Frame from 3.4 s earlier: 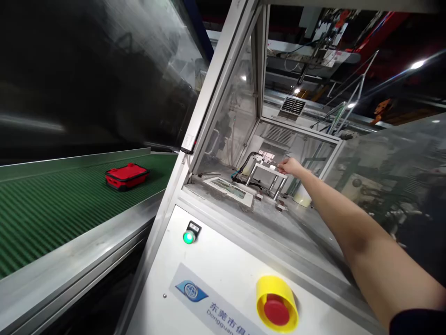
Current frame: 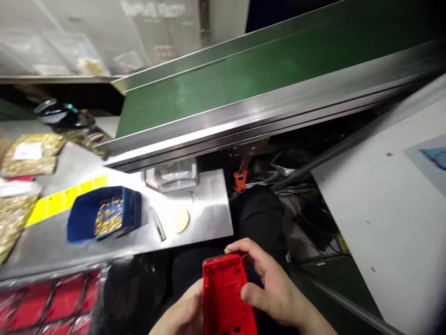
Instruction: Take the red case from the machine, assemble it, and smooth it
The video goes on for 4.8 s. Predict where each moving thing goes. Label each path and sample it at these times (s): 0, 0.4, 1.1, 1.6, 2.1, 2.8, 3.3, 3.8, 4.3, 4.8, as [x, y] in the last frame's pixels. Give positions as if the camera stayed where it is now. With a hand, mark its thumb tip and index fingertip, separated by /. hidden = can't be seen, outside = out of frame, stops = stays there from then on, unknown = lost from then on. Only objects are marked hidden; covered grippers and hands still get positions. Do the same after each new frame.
red plastic case with black trim: [227, 296] [208, 326] outside [284, 334] [279, 330] [257, 331] [243, 322] [235, 328] [227, 334] [235, 324]
small metal clippers: [194, 196] [194, 196] [194, 196] [194, 196] [194, 196] [194, 196] [194, 196] [198, 200] [229, 240] [231, 301]
right hand: [246, 297]/[230, 254] [211, 263]/[198, 279] [269, 269]/[264, 291] [287, 265]/[284, 283] [288, 267]/[271, 278] [281, 274]/[274, 295] [237, 273]/[235, 293] [195, 209]/[199, 206] [220, 250]/[219, 243] [234, 302]/[227, 301]

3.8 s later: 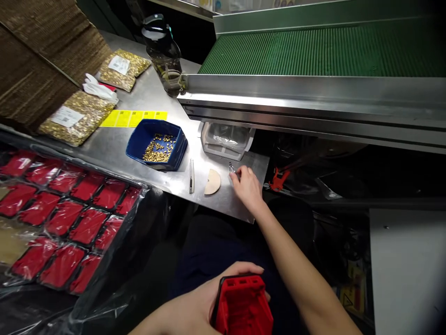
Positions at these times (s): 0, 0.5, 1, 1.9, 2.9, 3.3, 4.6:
red plastic case with black trim: [253, 303] [239, 301] [252, 297] [252, 302] [252, 307] [248, 307] [226, 277]
small metal clippers: [233, 170] [258, 221] [247, 276] [253, 204] [264, 232] [250, 202] [242, 184]
right hand: [233, 176]/[236, 176] [255, 226]/[253, 219] [256, 280]/[249, 275] [253, 207]/[254, 205] [271, 241]/[264, 233] [248, 209]/[252, 209] [241, 189]/[244, 185]

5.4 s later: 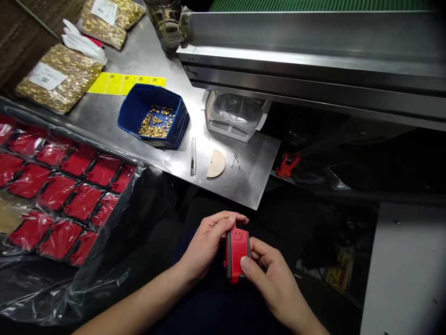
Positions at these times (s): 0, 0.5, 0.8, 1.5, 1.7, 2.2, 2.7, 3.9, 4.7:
red plastic case with black trim: [238, 254] [242, 249] [243, 243] [242, 233] [250, 237] [259, 241] [259, 248] [254, 236] [254, 225]
left hand: [236, 215]/[247, 221] [226, 216]/[240, 212] unknown
right hand: [240, 258]/[233, 262] [247, 254]/[241, 262] [244, 253]/[238, 253] [243, 253]/[240, 250] [250, 242]/[244, 248] [260, 250]/[256, 260] [257, 255]/[250, 259] [266, 229]/[250, 221] [261, 215]/[255, 233]

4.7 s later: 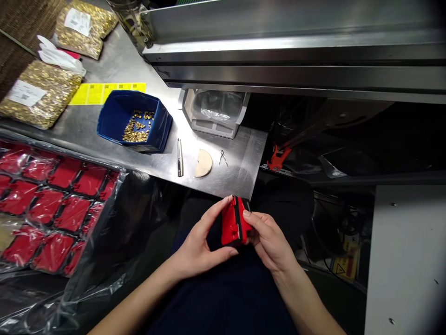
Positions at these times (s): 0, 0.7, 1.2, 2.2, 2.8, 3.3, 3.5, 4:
red plastic case with black trim: [236, 221] [194, 231] [169, 241] [206, 262] [207, 263] [208, 264] [206, 262] [204, 258]
beige half-round pad: [203, 164] [203, 164] [196, 161] [226, 269] [223, 265] [229, 262] [224, 252] [214, 262]
left hand: [236, 252]/[226, 199] [175, 212]/[200, 199] [158, 221]/[184, 213] [206, 224]/[226, 238] [208, 225]/[226, 244] [208, 225]/[223, 249] [207, 225]/[221, 250] [205, 224]/[221, 245]
right hand: [243, 210]/[239, 229] [214, 217]/[210, 234] [193, 168]/[200, 163] [228, 278]/[230, 275] [225, 268]/[232, 274] [227, 267]/[235, 275] [223, 266]/[232, 273] [220, 271]/[227, 277]

